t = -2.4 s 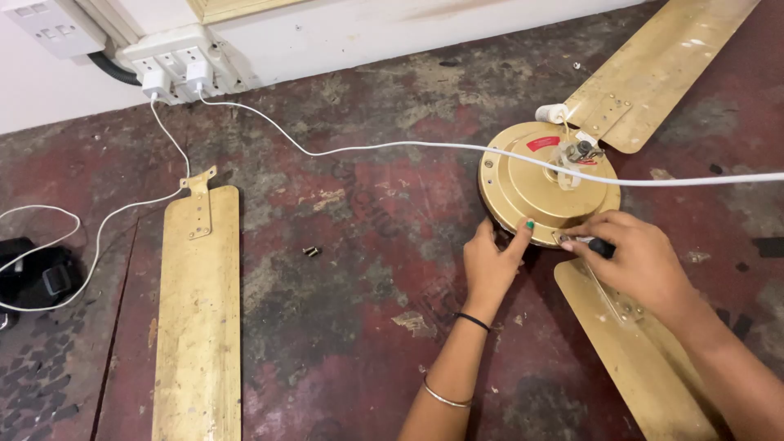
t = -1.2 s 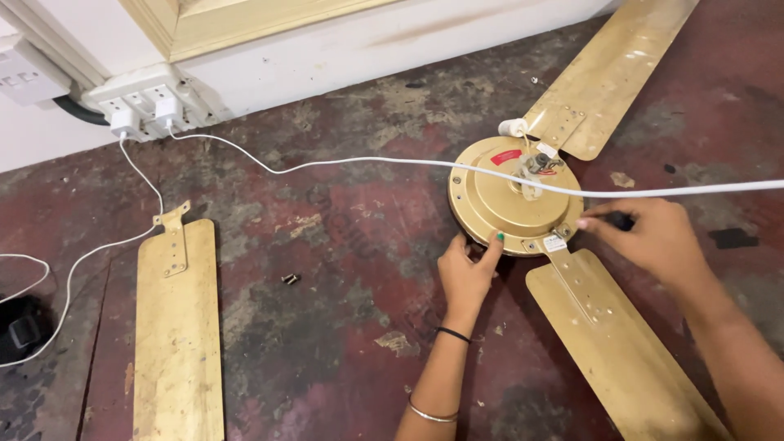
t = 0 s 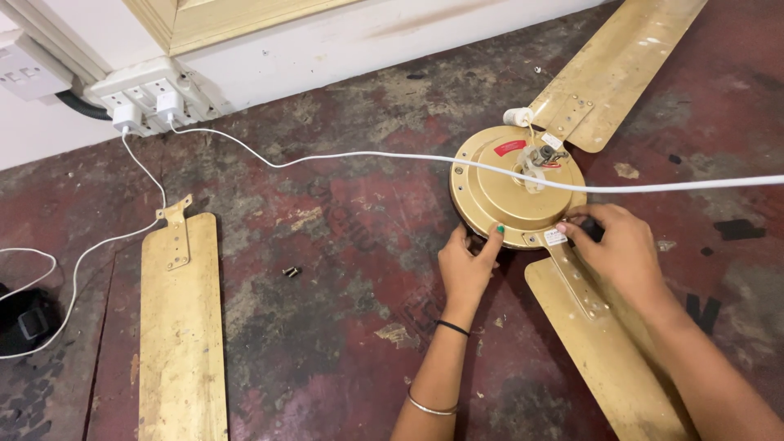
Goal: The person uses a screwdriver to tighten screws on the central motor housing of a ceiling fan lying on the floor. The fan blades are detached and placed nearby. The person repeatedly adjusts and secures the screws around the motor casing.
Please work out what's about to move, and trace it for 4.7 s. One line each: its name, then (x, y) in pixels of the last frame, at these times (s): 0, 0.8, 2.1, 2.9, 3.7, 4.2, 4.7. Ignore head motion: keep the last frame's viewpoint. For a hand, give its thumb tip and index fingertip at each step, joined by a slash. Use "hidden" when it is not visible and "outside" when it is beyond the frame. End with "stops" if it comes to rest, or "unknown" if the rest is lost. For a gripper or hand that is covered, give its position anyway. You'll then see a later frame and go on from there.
black-handled screwdriver: (590, 228) (567, 251) (558, 257) (558, 257) (562, 256) (563, 263) (564, 265)
left hand: (501, 226)/(486, 233) (499, 225)/(485, 229) (500, 226)/(485, 233) (500, 227)/(485, 232) (498, 227)/(484, 235) (513, 247)/(507, 227) (533, 244)/(526, 229)
right hand: (561, 227)/(574, 211) (548, 247)/(538, 232) (549, 265)/(532, 232) (534, 249)/(531, 237) (538, 248)/(538, 234) (546, 249)/(532, 230) (547, 253)/(533, 233)

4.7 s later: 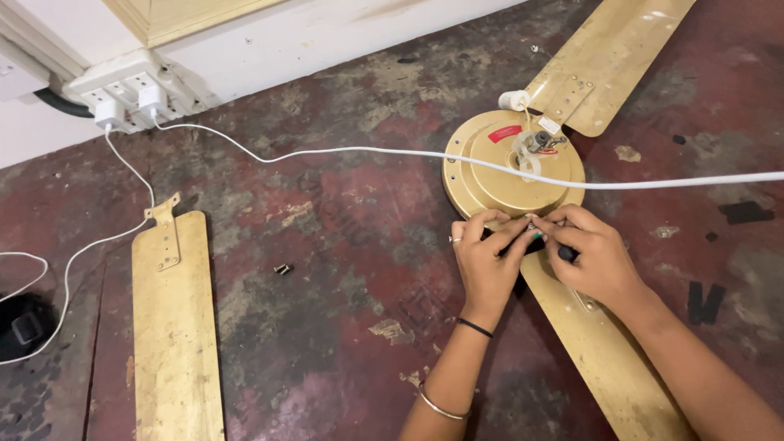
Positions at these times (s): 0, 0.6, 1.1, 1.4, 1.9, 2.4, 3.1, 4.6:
black-handled screwdriver: (566, 252) (676, 225) (651, 190) (598, 207) (586, 198) (579, 201) (556, 229) (567, 203)
right hand: (549, 241)/(534, 220) (667, 215)/(660, 195) (629, 202)/(631, 187) (608, 217)/(606, 192) (595, 210)/(594, 178) (577, 214)/(575, 173) (561, 247)/(543, 208) (584, 203)/(572, 174)

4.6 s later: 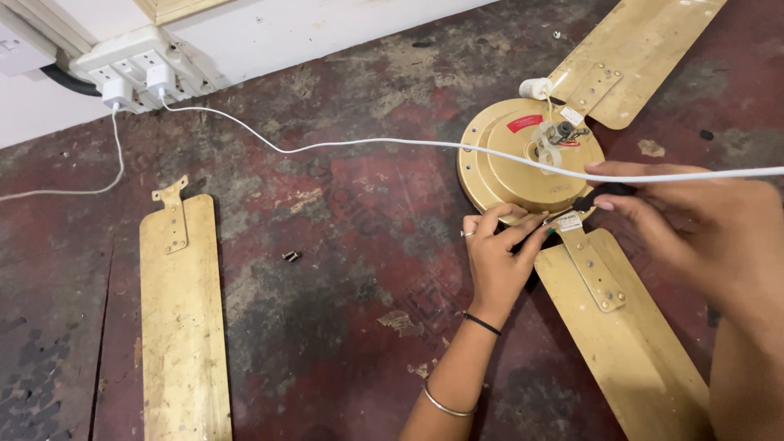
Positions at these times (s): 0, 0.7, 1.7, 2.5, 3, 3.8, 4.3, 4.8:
black-handled screwdriver: (594, 197) hidden hidden hidden hidden (672, 191) (699, 190) (639, 222)
right hand: (613, 198)/(601, 167) (658, 185)/(651, 166) (562, 227)/(556, 219) (549, 227)/(559, 220) (548, 229)/(559, 225) (638, 179)/(632, 207) (685, 170)/(664, 177) (627, 200)/(621, 208)

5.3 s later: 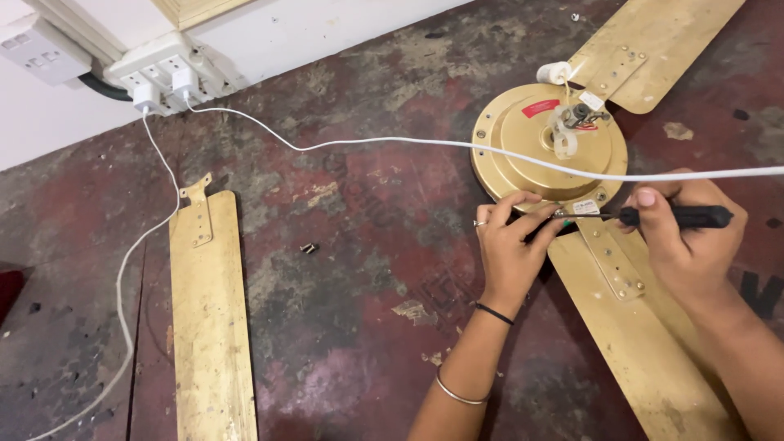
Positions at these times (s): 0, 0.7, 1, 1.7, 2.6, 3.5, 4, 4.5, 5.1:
black-handled screwdriver: (649, 217) (642, 221) (641, 227) (630, 220) (620, 210) (627, 185) (629, 198) (646, 179) (612, 198)
right hand: (644, 185)/(637, 200) (628, 207)/(627, 203) (612, 237)/(612, 214) (611, 234)/(621, 206) (596, 206)/(612, 192) (630, 186)/(687, 131) (625, 192)/(647, 164) (621, 179)/(632, 169) (590, 203)/(603, 182)

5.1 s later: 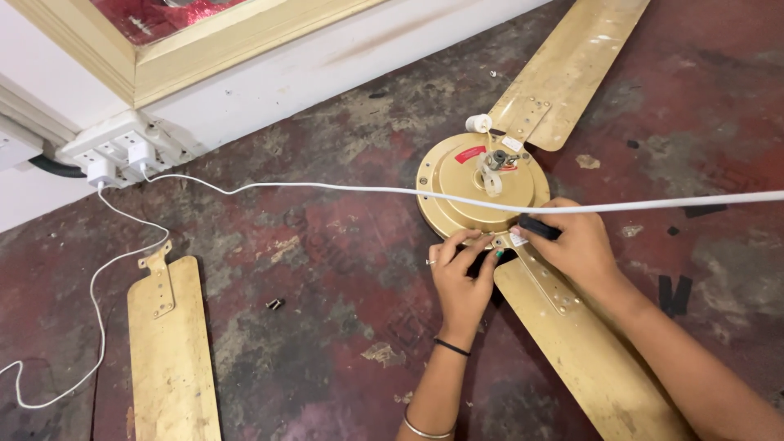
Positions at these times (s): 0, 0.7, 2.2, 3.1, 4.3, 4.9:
black-handled screwdriver: (535, 227) (518, 243) (523, 251) (520, 254) stops
left hand: (494, 254)/(489, 238) (489, 253)/(485, 235) (507, 261)/(504, 282) (446, 227)/(437, 232) stops
right hand: (518, 233)/(527, 214) (516, 245)/(510, 228) (516, 249)/(509, 232) (520, 255)/(508, 237) (519, 262)/(507, 244) (528, 256)/(495, 241)

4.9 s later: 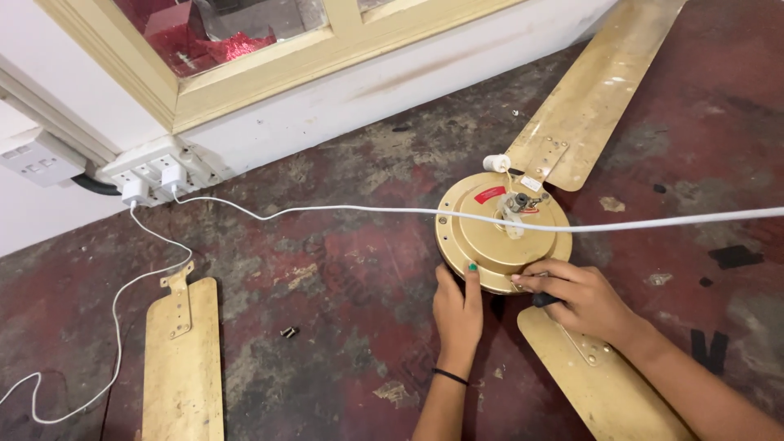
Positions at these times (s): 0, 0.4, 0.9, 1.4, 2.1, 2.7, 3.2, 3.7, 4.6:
black-handled screwdriver: (544, 298) (547, 300) (546, 301) (548, 309) (634, 235) (600, 263) (597, 266) (595, 269) (618, 242)
left hand: (471, 264)/(459, 267) (471, 266)/(458, 267) (489, 280)/(463, 263) (522, 288)/(512, 275) (521, 290)/(513, 276) (516, 291)/(512, 277) (515, 292)/(511, 280) (517, 295)/(511, 288) (502, 286)/(500, 273)
right hand: (554, 297)/(520, 280) (547, 294)/(522, 278) (543, 298)/(528, 279) (540, 294)/(518, 274) (626, 230)/(642, 215) (602, 263)/(652, 224) (598, 268)/(651, 228) (593, 269)/(642, 234) (648, 237)/(669, 218)

